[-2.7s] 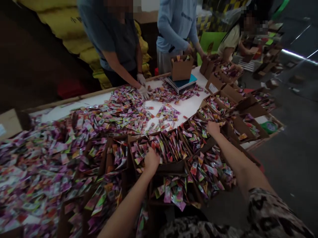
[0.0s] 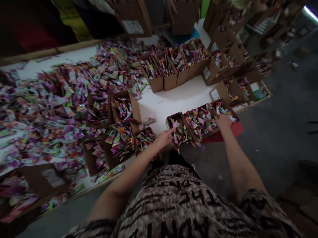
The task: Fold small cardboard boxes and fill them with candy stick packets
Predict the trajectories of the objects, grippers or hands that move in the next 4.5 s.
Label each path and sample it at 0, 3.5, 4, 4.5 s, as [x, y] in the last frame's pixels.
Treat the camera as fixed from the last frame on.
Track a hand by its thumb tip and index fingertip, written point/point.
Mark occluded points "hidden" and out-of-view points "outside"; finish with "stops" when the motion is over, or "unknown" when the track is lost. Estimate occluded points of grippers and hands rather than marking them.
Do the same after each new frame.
open cardboard box of candy packets: [180, 130] [171, 88] stops
open cardboard box of candy packets: [201, 122] [190, 81] stops
open cardboard box of candy packets: [223, 113] [209, 74] stops
open cardboard box of candy packets: [119, 142] hidden [220, 97] [220, 97]
open cardboard box of candy packets: [96, 156] [203, 107] stops
left hand: [171, 137]/[174, 132] [204, 116]/[198, 108] [153, 113]/[154, 112] [102, 126]/[96, 122]

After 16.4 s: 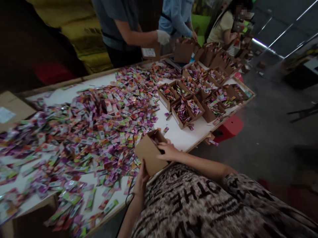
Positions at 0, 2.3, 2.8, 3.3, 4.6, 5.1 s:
labelled cardboard box partly filled with candy: [153, 151] [189, 112] [190, 111] [190, 102] hidden hidden
right hand: [157, 160]/[155, 149] [200, 110]/[197, 109] [198, 102]/[196, 101] [191, 89]/[190, 86] [152, 165]/[154, 166] unknown

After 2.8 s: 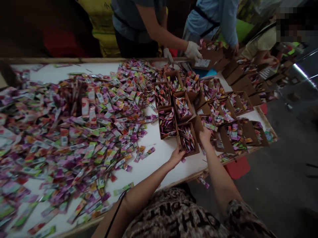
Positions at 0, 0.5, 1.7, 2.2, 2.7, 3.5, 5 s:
labelled cardboard box partly filled with candy: [188, 138] [191, 129] hidden hidden hidden hidden hidden
foldable cardboard box with white label: hidden hidden hidden hidden outside hidden [82, 229]
left hand: [185, 152]/[182, 145] [192, 141]/[189, 137] unknown
right hand: [201, 130]/[199, 127] [197, 115]/[197, 109] [110, 202]/[114, 201] unknown

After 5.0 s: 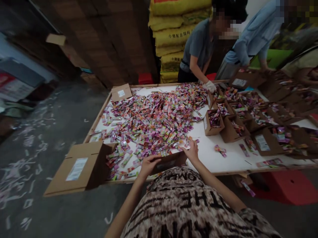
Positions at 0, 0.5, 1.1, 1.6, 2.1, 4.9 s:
foldable cardboard box with white label: [169, 161] [172, 155] [183, 155] [182, 156] [184, 154] hidden
left hand: [161, 160]/[161, 158] [159, 155]/[156, 155] [180, 162]/[180, 156] [177, 157]/[176, 155] [186, 156]/[183, 160] [146, 147]/[149, 146]
right hand: [181, 147]/[186, 141] [183, 145]/[185, 135] [189, 154]/[189, 147] [187, 160]/[188, 160] [181, 163]/[183, 160] [158, 148]/[159, 144]

